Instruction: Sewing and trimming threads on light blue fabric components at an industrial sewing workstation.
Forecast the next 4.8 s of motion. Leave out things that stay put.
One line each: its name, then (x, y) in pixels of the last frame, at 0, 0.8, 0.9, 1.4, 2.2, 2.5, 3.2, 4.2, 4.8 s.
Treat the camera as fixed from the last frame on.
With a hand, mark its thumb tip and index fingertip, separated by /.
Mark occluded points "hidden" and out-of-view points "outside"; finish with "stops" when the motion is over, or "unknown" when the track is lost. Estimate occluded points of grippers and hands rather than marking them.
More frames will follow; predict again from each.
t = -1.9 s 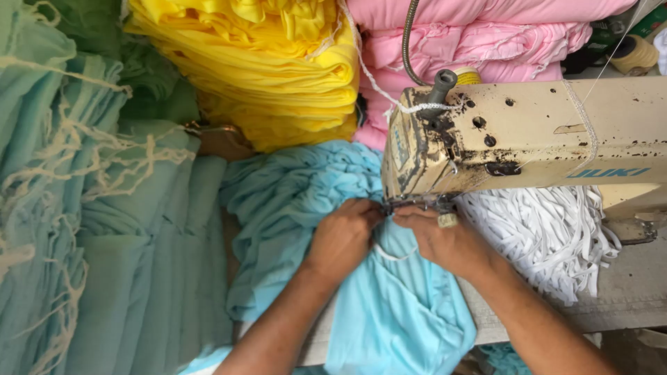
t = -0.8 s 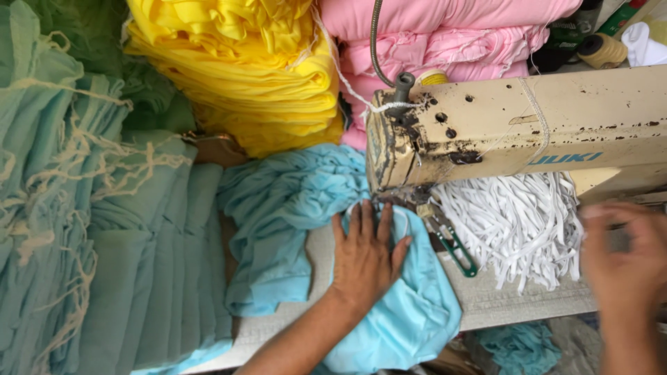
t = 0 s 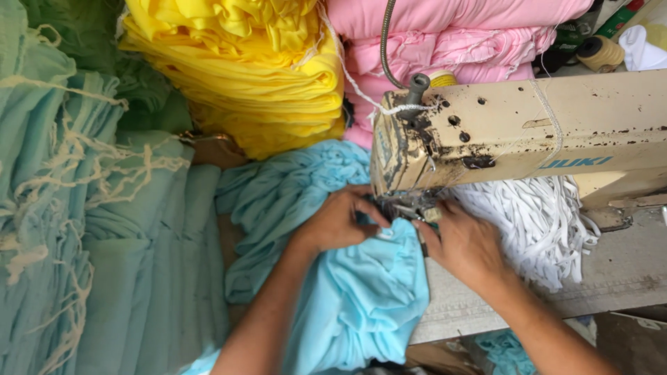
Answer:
light blue fabric garment: (360, 292) (359, 292) (360, 293) (323, 297) (326, 300) (314, 277) (310, 253) (321, 268) (338, 297)
green thread snips: (425, 221) (459, 231) stops
white elastic strip: hidden (361, 243) (361, 243) (364, 255) (367, 272) (353, 238) (377, 262) (376, 221) (376, 273)
left hand: (371, 232)/(385, 223) outside/(376, 355) outside/(357, 361) (374, 259)/(372, 245) (392, 372)/(406, 349) (387, 304)/(367, 297) (368, 247)/(381, 227) (381, 277)/(381, 268) outside/(413, 350)
right hand: (421, 222)/(430, 203) (426, 285)/(404, 271) (419, 292)/(415, 281) (398, 348)/(401, 344) (412, 338)/(403, 306) (413, 341)/(402, 333) (402, 273)/(394, 265) (401, 352)/(402, 338) (423, 338)/(408, 313)

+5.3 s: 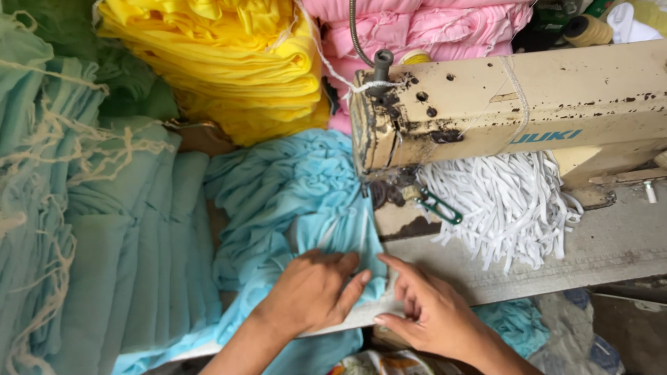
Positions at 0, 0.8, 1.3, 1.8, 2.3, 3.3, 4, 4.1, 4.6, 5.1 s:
light blue fabric garment: (318, 240) (325, 272) (314, 231) (308, 208) (321, 226) (336, 264) (309, 209) (307, 203) (316, 215) (328, 259)
white elastic strip: (331, 229) (356, 261) (368, 292) (360, 235) (361, 241) (363, 253) hidden hidden hidden (381, 268)
left hand: (366, 281)/(349, 272) (375, 348)/(391, 325) (360, 274)/(372, 250) (340, 217)/(352, 202) (367, 315)/(362, 298) (388, 340)/(397, 317) (354, 249)/(370, 229) (346, 240)/(364, 217) (345, 230)/(343, 230) (379, 348)/(393, 329)
right hand: (381, 316)/(381, 271) (400, 315)/(386, 290) (390, 310)/(384, 306) (381, 236)/(376, 232) (382, 291)/(384, 270) (406, 310)/(391, 296) (386, 271)/(379, 265) (382, 255)/(377, 250) (360, 297)/(368, 275) (402, 301)/(394, 261)

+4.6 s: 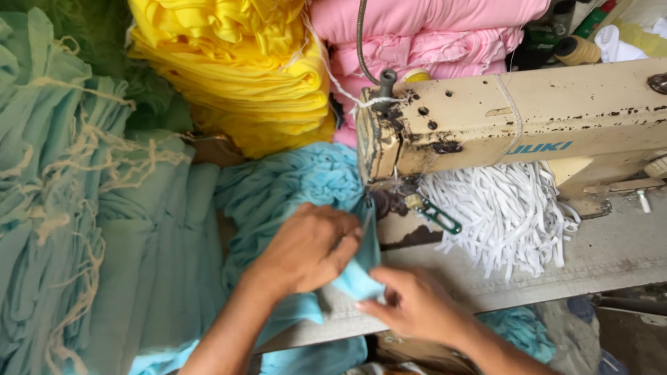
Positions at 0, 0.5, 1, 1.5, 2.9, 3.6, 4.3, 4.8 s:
light blue fabric garment: (323, 224) (335, 267) (322, 239) (316, 223) (312, 243) (318, 220) (319, 207) (324, 189)
left hand: (352, 237)/(350, 238) (383, 355)/(396, 337) (393, 302)/(371, 296) (357, 262)/(374, 238) (362, 274)/(372, 246) (369, 256)/(358, 251) (359, 233)/(364, 215) (352, 215)/(359, 201)
right hand: (365, 305)/(373, 283) (405, 310)/(398, 270) (395, 326)/(391, 318) (391, 284)/(389, 284) (392, 321)/(389, 316) (382, 302)/(376, 290) (380, 273)/(377, 268) (371, 248)/(364, 241)

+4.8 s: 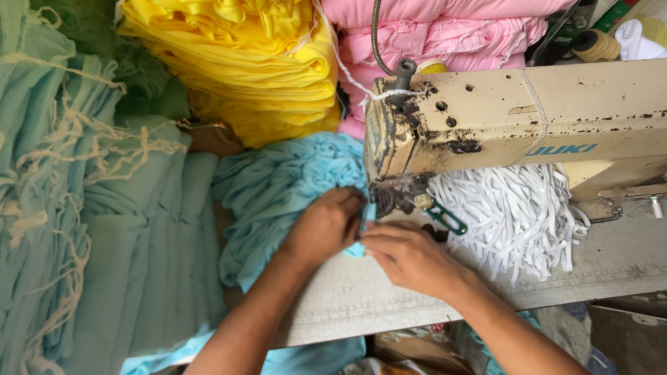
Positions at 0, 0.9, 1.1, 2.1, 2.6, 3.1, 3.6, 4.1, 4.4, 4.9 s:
light blue fabric garment: (323, 187) (334, 178) stops
light blue fabric garment: (313, 357) outside outside (393, 363) (384, 288) (382, 293) (379, 297) stops
white elastic strip: hidden hidden hidden hidden hidden hidden (388, 333) (351, 305) (366, 300) (399, 355)
left hand: (355, 218)/(362, 204) (348, 359)/(340, 356) (338, 356)/(342, 352) (379, 306)/(377, 296) (362, 200)/(360, 193) (364, 224)/(365, 206) outside/(331, 370) (211, 354)/(215, 343) (242, 312)/(250, 303) (375, 319)/(380, 287)
right hand: (374, 253)/(366, 246) (353, 371)/(338, 338) outside/(342, 353) (425, 291)/(433, 295) (400, 198)/(412, 197) (481, 212)/(482, 202) (436, 313)/(426, 304) (480, 282)/(475, 271) (484, 262)/(476, 255) (383, 328)/(388, 315)

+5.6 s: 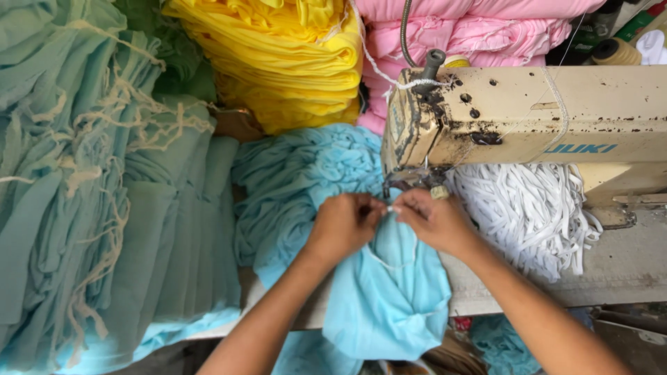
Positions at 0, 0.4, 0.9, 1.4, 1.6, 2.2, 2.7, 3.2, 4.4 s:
light blue fabric garment: (347, 165) (347, 165) (347, 165) (347, 165) (347, 165) (347, 165) (347, 165) (347, 165) (334, 176)
light blue fabric garment: (388, 286) (390, 283) (390, 275) (390, 271) (387, 269) (401, 279) (403, 279) (372, 257) (367, 276)
green thread snips: (453, 213) (453, 213) (453, 213) (453, 213) (453, 213) (453, 213) (453, 213) (445, 202) (466, 229)
white elastic strip: (394, 262) (394, 263) (393, 251) (390, 231) (390, 231) hidden hidden hidden (364, 223)
bunch of gathered light blue garments: (287, 193) (287, 193) (287, 193) (287, 193) (287, 193) (287, 193) (287, 193) (287, 193) (313, 189)
left hand: (380, 212)/(380, 207) (380, 214)/(381, 212) (380, 209)/(384, 198) (366, 208)/(378, 196) (366, 205)/(376, 198) (417, 220)/(394, 180) (416, 221)/(395, 185) (381, 210)/(380, 200) (328, 212)/(301, 180)
right hand: (397, 212)/(394, 208) (395, 217)/(394, 218) (398, 215)/(394, 207) (417, 210)/(398, 198) (415, 206)/(398, 197) (609, 208)/(614, 206) (558, 202)/(568, 206) (457, 188)/(456, 179) (394, 327)/(388, 288)

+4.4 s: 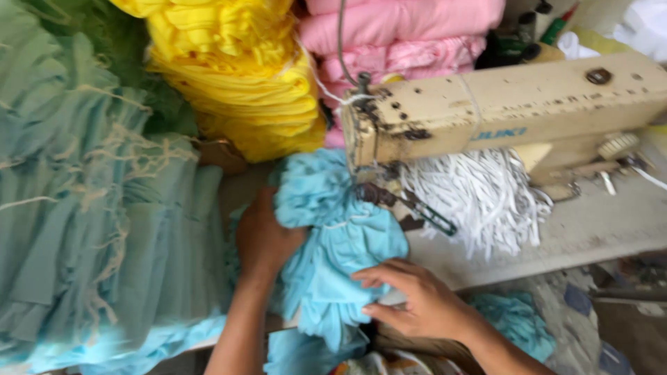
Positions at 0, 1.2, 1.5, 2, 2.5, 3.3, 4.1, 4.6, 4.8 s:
light blue fabric garment: (315, 190) (502, 330) hidden hidden hidden hidden hidden hidden hidden
light blue fabric garment: (339, 266) (354, 272) (352, 259) (296, 261) (314, 268) (305, 256) (313, 231) (303, 256) (316, 266)
white elastic strip: (339, 223) (339, 223) (339, 223) (351, 237) (364, 251) (353, 214) (334, 199) (361, 239) (371, 254)
bunch of gathered light blue garments: (297, 203) (500, 323) stops
left hand: (304, 218)/(277, 192) (366, 283)/(362, 264) (393, 321)/(369, 288) (325, 247)/(335, 216) (374, 338)/(381, 310) (351, 261)/(365, 239) (323, 234)/(320, 224) (364, 264)/(363, 257) (382, 336)/(391, 311)
right hand: (366, 308)/(358, 274) (504, 369)/(499, 362) (404, 273)/(396, 252) (349, 328)/(357, 317) (392, 291)/(387, 275) (383, 295)/(376, 288) (363, 232)/(349, 215) (391, 294)/(395, 299) (395, 301)/(390, 264)

